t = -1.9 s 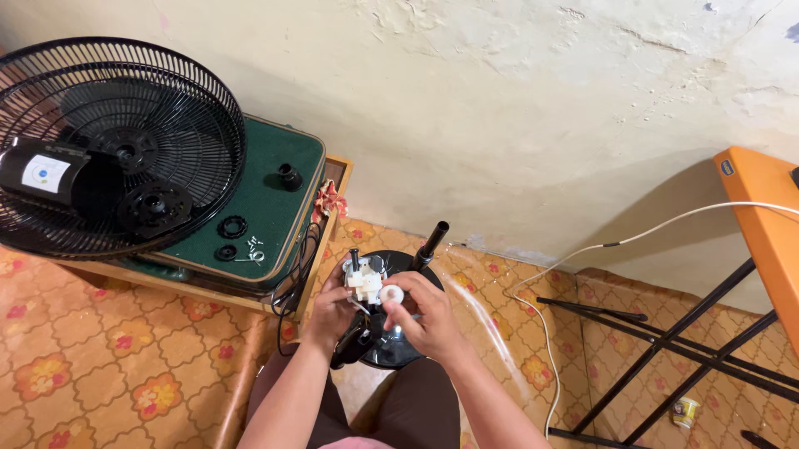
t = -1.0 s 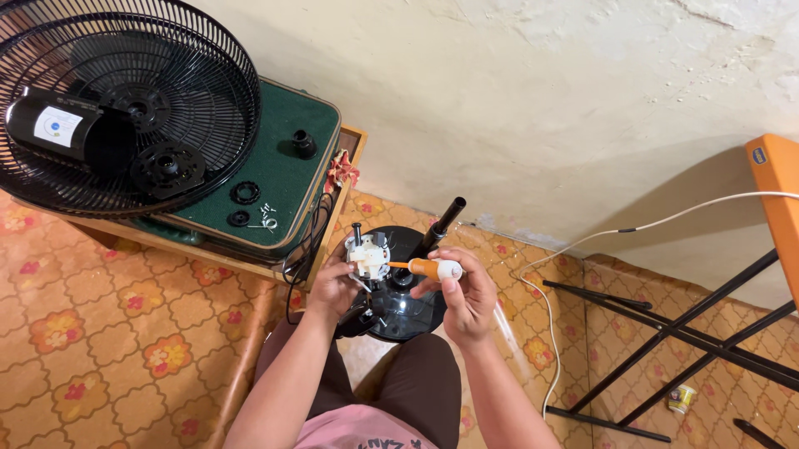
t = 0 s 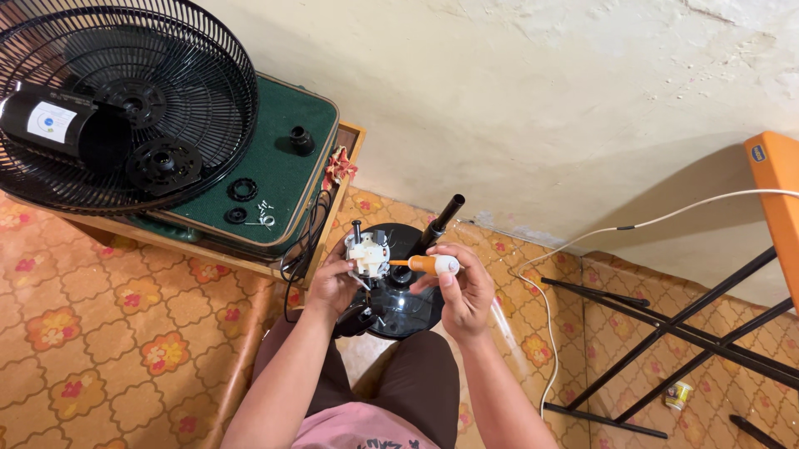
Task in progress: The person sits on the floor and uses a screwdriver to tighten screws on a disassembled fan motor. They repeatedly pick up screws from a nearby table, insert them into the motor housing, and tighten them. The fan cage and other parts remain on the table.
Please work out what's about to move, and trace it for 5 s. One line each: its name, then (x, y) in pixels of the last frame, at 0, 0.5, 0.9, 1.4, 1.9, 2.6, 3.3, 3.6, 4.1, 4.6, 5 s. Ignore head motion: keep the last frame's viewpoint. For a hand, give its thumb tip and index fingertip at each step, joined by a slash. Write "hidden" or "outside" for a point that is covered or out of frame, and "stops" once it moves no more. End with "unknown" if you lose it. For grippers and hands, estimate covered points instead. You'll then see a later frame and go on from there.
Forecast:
orange and white screwdriver: (424, 263) (421, 262) (444, 254) (447, 248) (441, 249) (410, 271) (412, 271) (415, 272) (417, 274) (413, 272) (419, 277)
right hand: (446, 272)/(440, 250) (445, 270)/(438, 247) (493, 251)/(481, 233) (499, 248)/(488, 229) (489, 250)/(479, 232) (402, 288)/(424, 264) (402, 281)/(426, 260) (402, 286)/(410, 263) (404, 284)/(430, 263) (411, 288)/(405, 257) (414, 293)/(399, 264)

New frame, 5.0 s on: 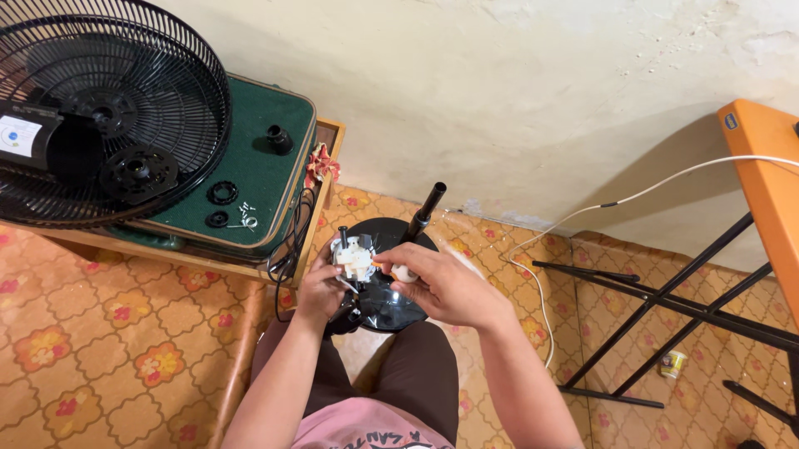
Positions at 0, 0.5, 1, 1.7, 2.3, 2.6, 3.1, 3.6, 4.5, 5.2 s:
orange and white screwdriver: (397, 271) (394, 263) (407, 243) (414, 240) (412, 243) (407, 258) (386, 253) (389, 223) (386, 213) (388, 220)
left hand: (338, 269)/(342, 233) (343, 267)/(348, 231) (347, 252)/(352, 228) (348, 252)/(354, 227) (345, 255)/(351, 225) (341, 257)/(350, 224) (333, 261)/(350, 234) (340, 258)/(358, 245) (342, 251)/(362, 252) (341, 256)/(357, 253)
right hand: (393, 286)/(377, 259) (385, 272)/(392, 247) (405, 244)/(419, 225) (417, 236)/(443, 220) (418, 258)/(434, 217) (405, 259)/(439, 250) (387, 269)/(376, 244) (371, 212)/(383, 192) (388, 196)/(381, 173) (399, 208)/(385, 185)

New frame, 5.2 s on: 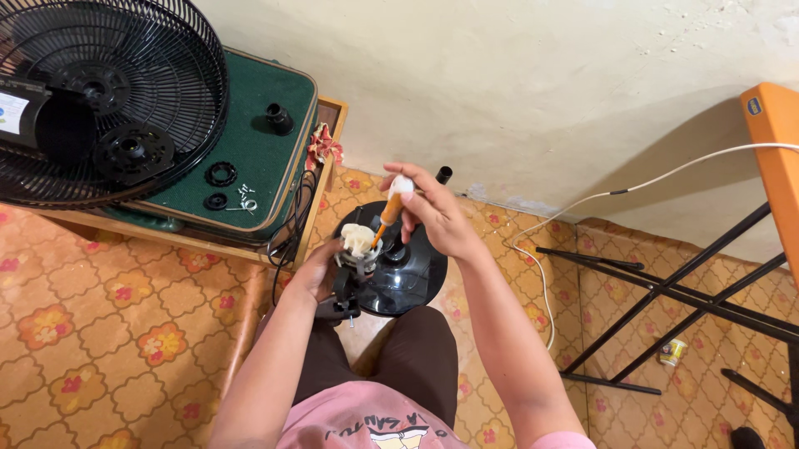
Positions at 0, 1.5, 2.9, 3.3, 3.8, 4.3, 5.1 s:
fan motor with white gearbox: (358, 247) (360, 256) (357, 262) (359, 264) (357, 263) (355, 263) (353, 253)
orange and white screwdriver: (392, 208) (390, 239) (388, 250) (392, 244) (391, 247) (384, 246) (381, 238)
left hand: (344, 242)/(360, 239) (341, 258)/(355, 234) (339, 267)/(351, 237) (340, 268)/(354, 240) (341, 268)/(353, 239) (338, 263)/(354, 238) (335, 258)/(351, 230)
right hand: (404, 195)/(390, 171) (386, 243)/(397, 218) (403, 250)/(391, 229) (387, 250)/(396, 217) (391, 244)/(407, 224) (377, 247)/(402, 225) (394, 240)/(380, 215)

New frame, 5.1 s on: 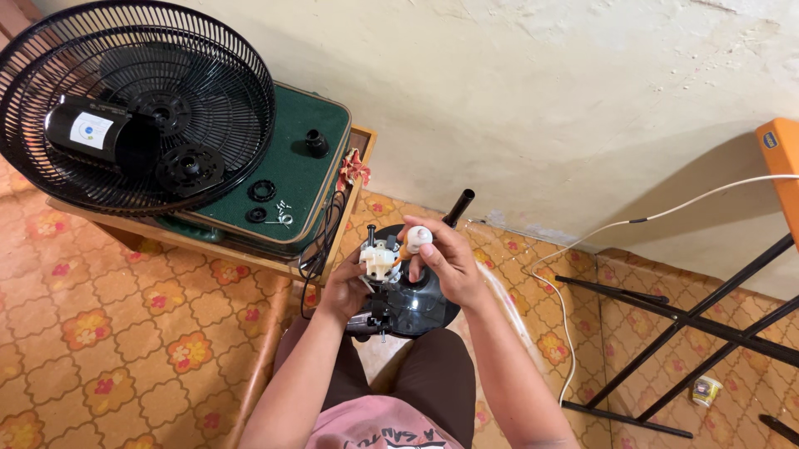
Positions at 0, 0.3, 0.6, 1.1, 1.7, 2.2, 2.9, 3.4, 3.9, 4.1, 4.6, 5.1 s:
orange and white screwdriver: (411, 246) (419, 256) (415, 261) (417, 249) (417, 259) (431, 261) (436, 263) (426, 271) (432, 263) (437, 259) (429, 256) (421, 233)
left hand: (364, 267)/(378, 242) (363, 269)/(372, 240) (360, 270)/(368, 239) (362, 267)/(373, 243) (365, 267)/(380, 240) (372, 265)/(381, 233) (365, 262)/(369, 224) (362, 258)/(363, 224) (365, 256)/(365, 220) (367, 259)/(366, 220) (364, 255)/(369, 225) (370, 245)/(385, 231)
right hand: (423, 248)/(410, 224) (413, 263)/(429, 236) (425, 269)/(421, 247) (430, 249)/(423, 226) (428, 269)/(425, 244) (429, 267)/(435, 235) (426, 270)/(450, 250) (421, 283)/(451, 279) (434, 280)/(458, 265) (439, 267)/(463, 251) (425, 267)/(449, 254) (412, 235)/(417, 219)

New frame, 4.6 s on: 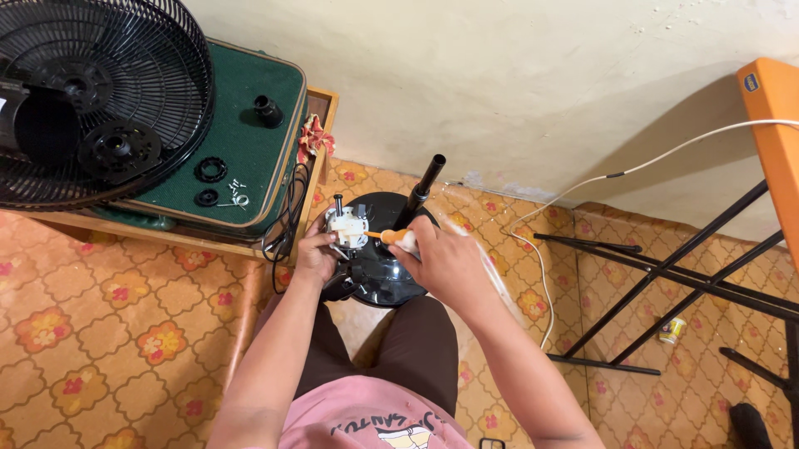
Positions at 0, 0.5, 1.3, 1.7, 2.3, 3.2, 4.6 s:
fan motor with white gearbox: (348, 231) (356, 233) (361, 246) stops
orange and white screwdriver: (395, 237) (384, 214) (394, 216) (395, 219) (400, 217) (404, 219) (412, 220)
left hand: (332, 238)/(336, 205) (337, 227)/(354, 211) (343, 247)/(357, 226) (343, 246)/(359, 230) (350, 249)/(365, 231) (349, 252)/(359, 226) (352, 248)/(360, 227)
right hand: (391, 249)/(416, 233) (374, 217)/(378, 198) (381, 206)/(393, 182) (398, 216)/(396, 195) (388, 204)/(413, 196) (397, 206)/(419, 194) (402, 210)/(426, 191)

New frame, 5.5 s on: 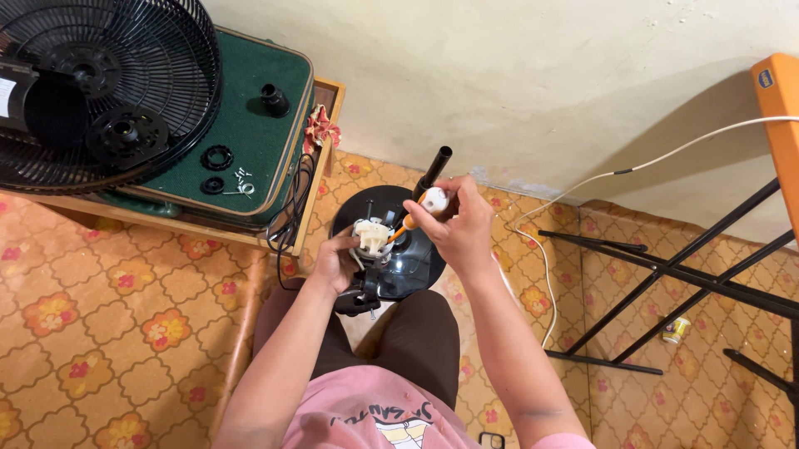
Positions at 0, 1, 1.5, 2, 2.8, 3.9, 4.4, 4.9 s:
fan motor with white gearbox: (372, 241) (371, 239) (372, 237) (366, 236) (368, 238) (360, 239) (353, 239) (325, 245)
orange and white screwdriver: (418, 212) (416, 207) (412, 208) (405, 210) (405, 228) (426, 268) (417, 270) (412, 221)
left hand: (355, 237)/(369, 221) (354, 234)/(370, 219) (354, 234)/(370, 217) (348, 235)/(363, 217) (348, 242)/(364, 219) (338, 246)/(349, 209) (332, 247)/(340, 209) (306, 258)/(309, 221)
right hand: (409, 202)/(440, 189) (426, 209)/(423, 171) (417, 213)/(418, 177) (407, 215)/(411, 174) (398, 238)/(411, 210) (428, 281)/(446, 259) (419, 284)/(440, 266) (417, 243)/(435, 237)

